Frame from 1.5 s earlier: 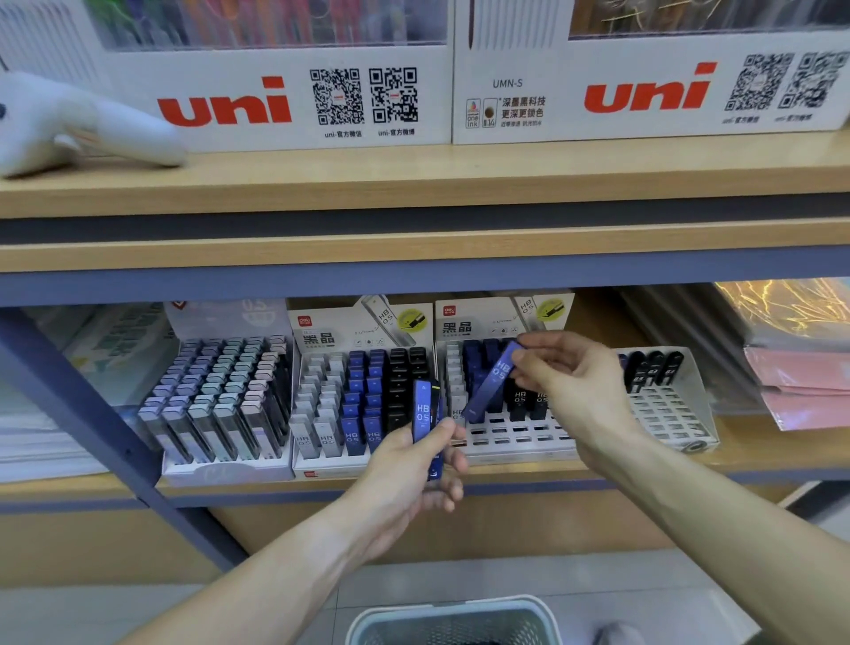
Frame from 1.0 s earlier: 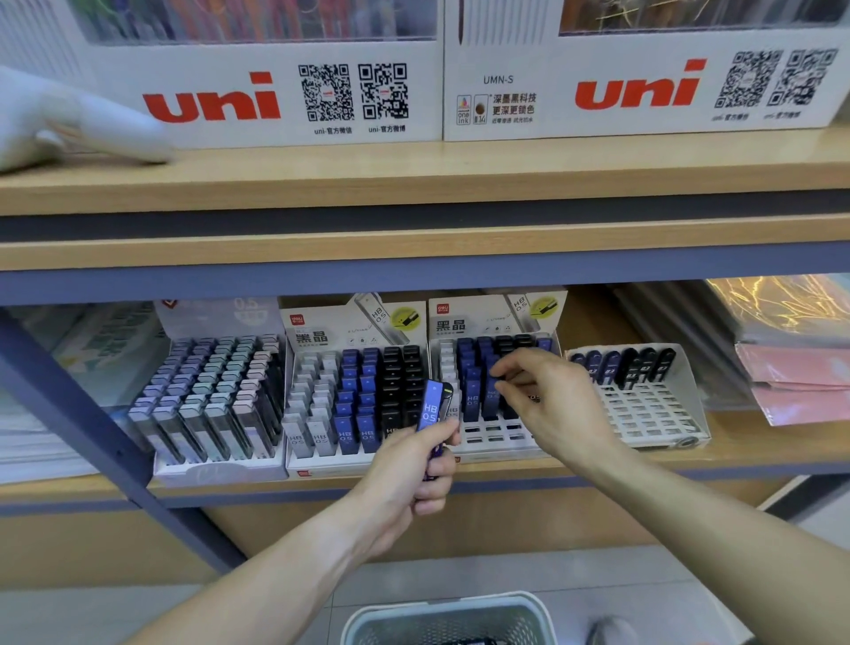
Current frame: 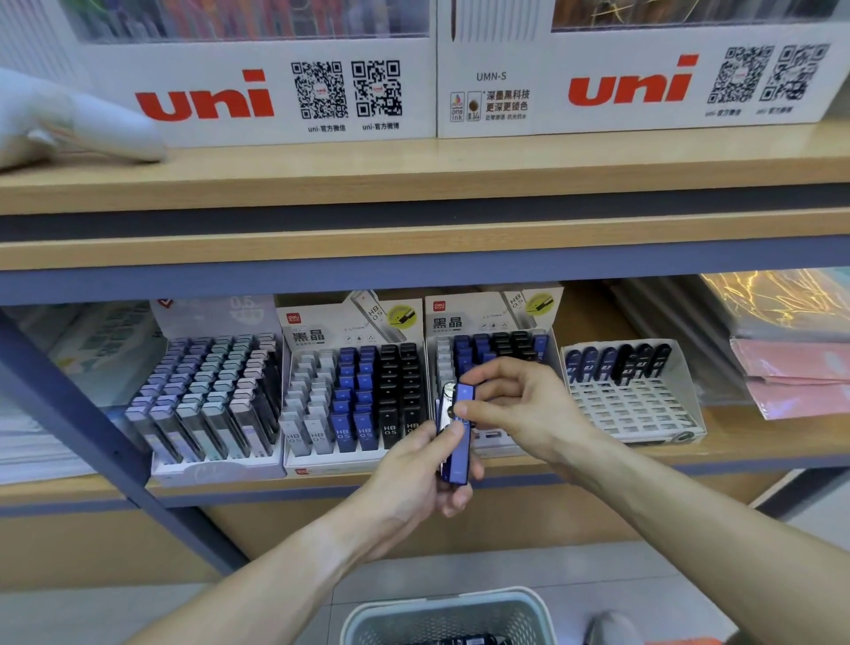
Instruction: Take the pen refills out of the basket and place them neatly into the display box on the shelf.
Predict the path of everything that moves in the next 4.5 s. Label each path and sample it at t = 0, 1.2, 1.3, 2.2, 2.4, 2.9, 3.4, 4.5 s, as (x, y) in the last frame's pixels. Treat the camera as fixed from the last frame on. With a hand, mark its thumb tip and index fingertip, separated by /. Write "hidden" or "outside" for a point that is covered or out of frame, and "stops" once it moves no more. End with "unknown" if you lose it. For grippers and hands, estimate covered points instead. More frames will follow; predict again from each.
blue HB 0.5 refill case: (461, 434) (474, 401) stops
black rounded refill case: (446, 408) (443, 430) (443, 430) (478, 427) (479, 425) (536, 386) (548, 389) (648, 363)
blue rounded refill case: hidden (427, 427) (425, 428) (450, 429) (452, 431) (455, 427) (493, 416) (627, 385)
left hand: (463, 424)/(469, 434) (447, 439)/(457, 434) (449, 438)/(456, 431) (471, 433)/(482, 428) (474, 437)/(482, 431) (479, 424)/(489, 429) (497, 430)/(514, 419) (631, 396)/(623, 400)
right hand: (455, 410)/(465, 386) (480, 391)/(475, 378) (477, 393)/(472, 381) (500, 400)/(482, 387) (497, 403)/(491, 388) (547, 375)/(549, 361) (564, 375)/(567, 359) (672, 369)/(654, 357)

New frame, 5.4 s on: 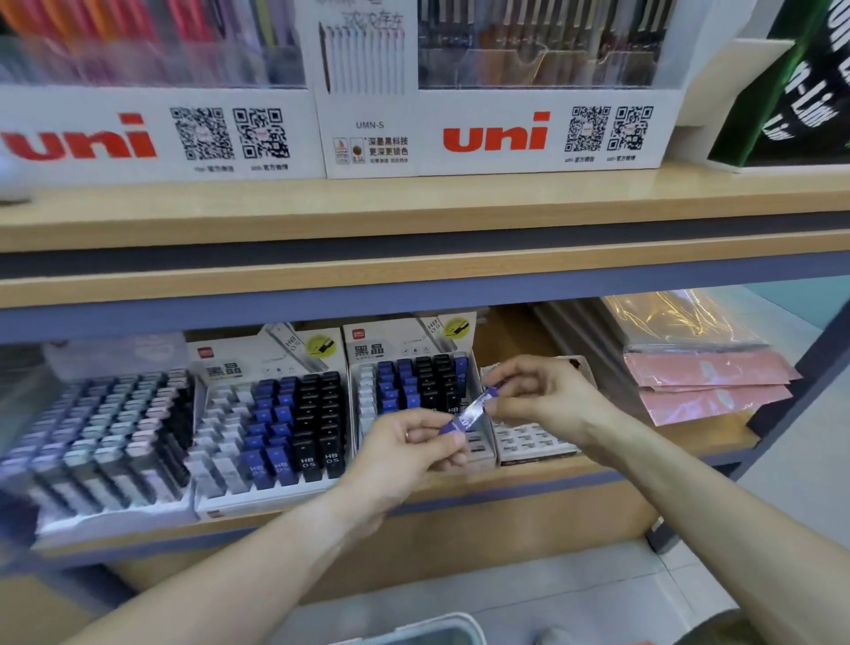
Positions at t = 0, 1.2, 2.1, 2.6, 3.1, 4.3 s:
blue rounded refill case: (469, 414) (575, 384) (545, 390) (497, 389) (493, 388) (490, 392)
left hand: (460, 438)/(462, 429) (554, 419)/(561, 390) (539, 449)/(538, 425) (518, 483)/(521, 451) (525, 498)/(519, 459) outside
right hand: (487, 408)/(485, 388) (596, 387)/(589, 373) (557, 385)/(551, 374) (509, 382)/(502, 372) (502, 387)/(494, 380) outside

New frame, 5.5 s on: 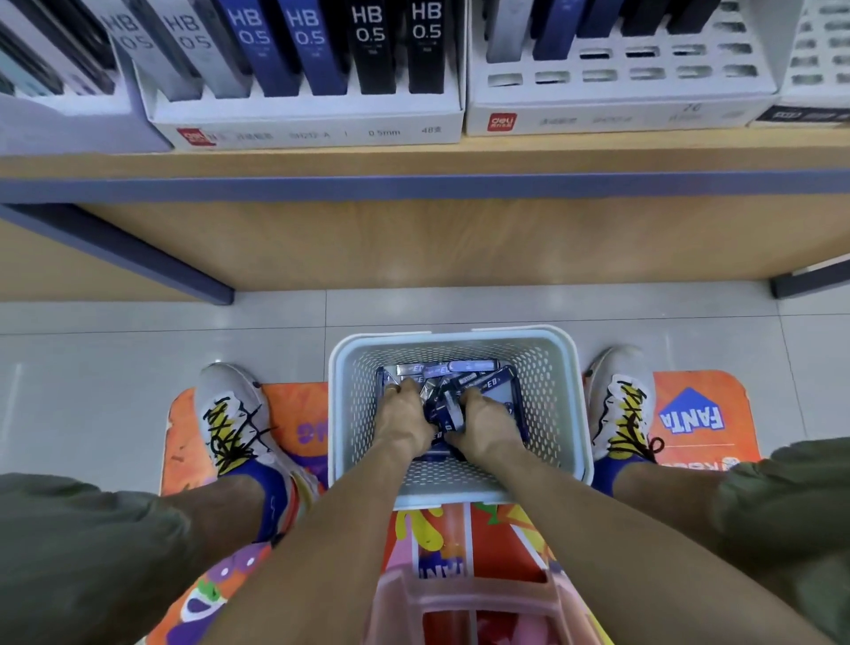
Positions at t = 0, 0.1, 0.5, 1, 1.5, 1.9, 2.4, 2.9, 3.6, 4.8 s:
black rounded refill case: hidden hidden hidden hidden hidden (492, 409) hidden hidden hidden outside
bunch of blue and black refill cases: (436, 403) (435, 405) (428, 402) (423, 394) (426, 391) (444, 339) outside outside outside outside
left hand: (431, 431)/(415, 390) (428, 434)/(419, 392) (420, 406)/(414, 386) (428, 378)/(406, 378) (440, 370)/(442, 379) (459, 302)/(454, 320) outside unknown
right hand: (445, 434)/(467, 405) (444, 434)/(463, 409) (438, 431)/(451, 420) (427, 412)/(450, 397) (442, 408)/(441, 382) (506, 434)/(486, 392) unknown

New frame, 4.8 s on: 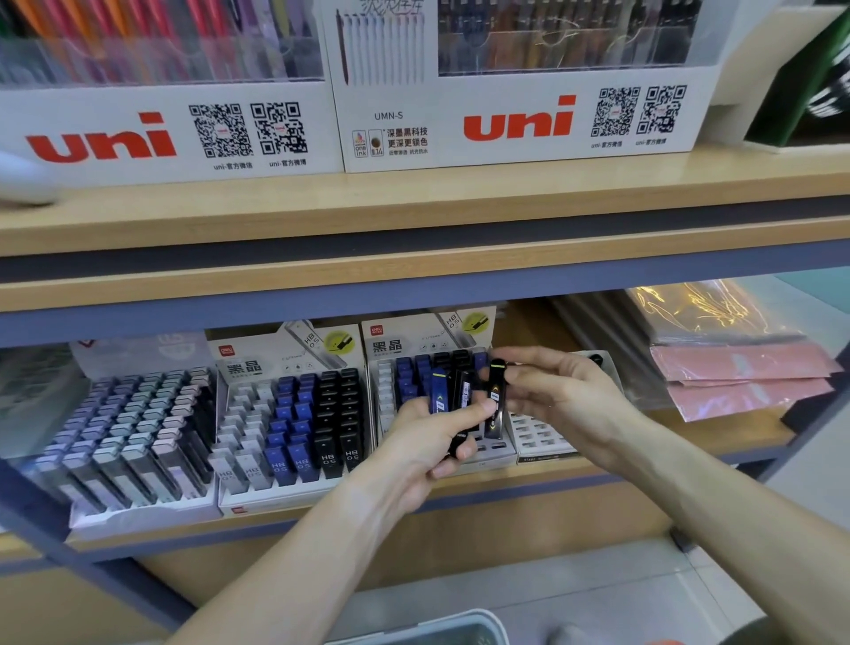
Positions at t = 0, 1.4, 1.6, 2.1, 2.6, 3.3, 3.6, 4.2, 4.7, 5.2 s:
black rounded refill case: (494, 398) (525, 395) (541, 391) (580, 371) (598, 373) (594, 373) (602, 373) hidden hidden hidden
black rounded refill case: hidden hidden hidden hidden hidden hidden hidden (520, 441) (531, 403) (552, 433)
bunch of blue and black refill cases: (450, 399) (480, 396) (486, 395) (526, 414) (546, 428) (545, 431) (539, 430) (502, 433) (475, 415) (504, 412)
left hand: (494, 408)/(485, 407) (519, 400)/(513, 405) (525, 397)/(521, 397) (553, 425)/(546, 423) (572, 440)/(564, 436) (570, 445)/(562, 437) (571, 443)/(558, 442) (552, 434)/(545, 440) (524, 414)/(514, 418) (544, 413)/(537, 422)
right hand: (508, 377)/(492, 359) (538, 384)/(524, 352) (548, 377)/(554, 358) (595, 362)/(594, 347) (614, 375)/(599, 358) (613, 369)/(600, 360) (633, 375)/(617, 354) (519, 420)/(529, 416) (555, 408)/(557, 393) (550, 408)/(541, 384)

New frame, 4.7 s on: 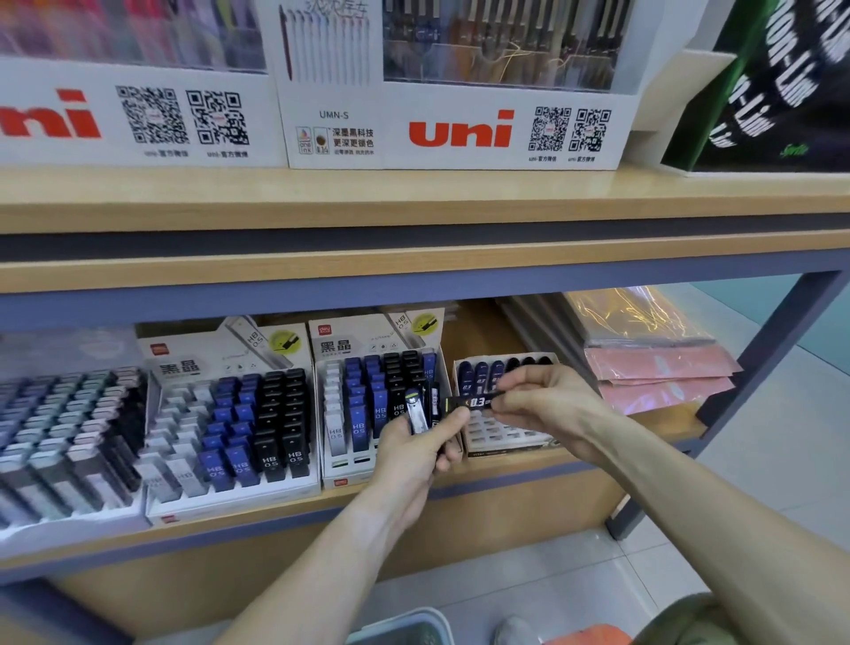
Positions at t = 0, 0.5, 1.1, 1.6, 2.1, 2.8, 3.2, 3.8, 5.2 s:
black rounded refill case: (474, 402) (493, 429) (515, 402) (515, 397) (529, 376) (521, 381) (518, 383) hidden hidden
bunch of blue and black refill cases: (421, 414) (448, 410) (476, 410) (472, 406) (475, 415) (473, 414) (471, 412) (462, 419) (452, 412)
left hand: (466, 411)/(458, 417) (485, 410)/(480, 419) (509, 419)/(501, 414) (507, 412)/(506, 408) (500, 424)/(494, 422) (503, 422)/(494, 421) (504, 423)/(494, 418) (500, 420)/(502, 422) (488, 408)/(487, 417)
right hand: (496, 406)/(498, 391) (491, 406)/(483, 383) (523, 388)/(520, 372) (528, 380)/(522, 366) (543, 363)/(549, 359) (532, 367)/(532, 361) (523, 381)/(520, 375) (491, 396)/(497, 398) (502, 396)/(497, 386)

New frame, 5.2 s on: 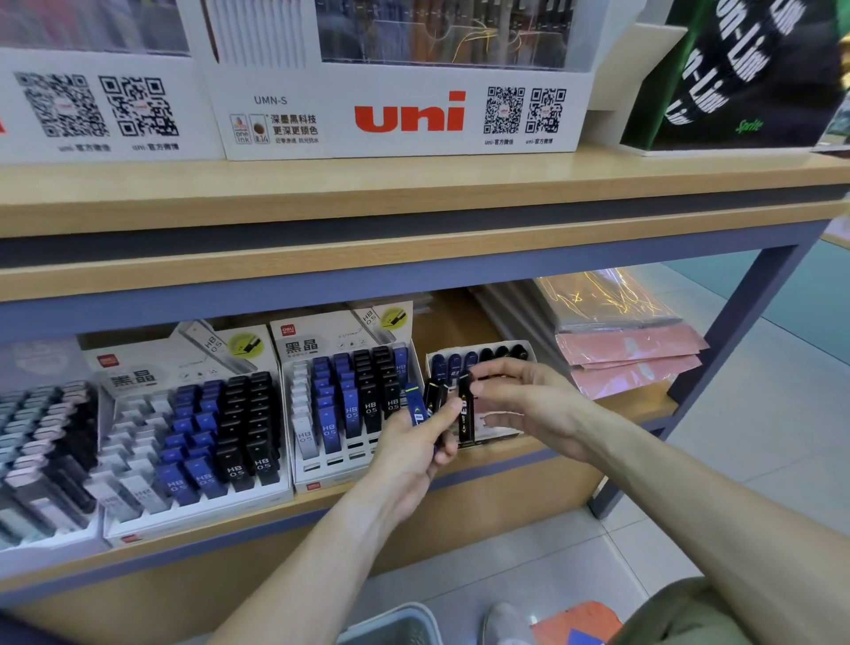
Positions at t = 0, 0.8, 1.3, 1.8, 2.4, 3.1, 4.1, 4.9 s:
black rounded refill case: (466, 408) (517, 368) (513, 367) (512, 368) hidden hidden hidden hidden
black rounded refill case: hidden hidden hidden (454, 407) (454, 429) (467, 411) (525, 365) (525, 365)
bunch of blue and black refill cases: (424, 407) (450, 414) (451, 413) (436, 413) (427, 419) (431, 412) (468, 417) (465, 415)
left hand: (459, 401)/(460, 410) (477, 408)/(472, 415) (479, 409)/(474, 414) (474, 412)/(476, 410) (466, 414)/(476, 422) (467, 403)/(475, 402) (482, 406)/(476, 429) (479, 409)/(484, 425)
right hand: (473, 388)/(468, 377) (518, 357)/(534, 351) (510, 363)/(523, 358) (530, 384)/(522, 354) (461, 406)/(457, 395) (466, 387)/(483, 377) (526, 356)/(535, 351) (530, 357)/(534, 356)

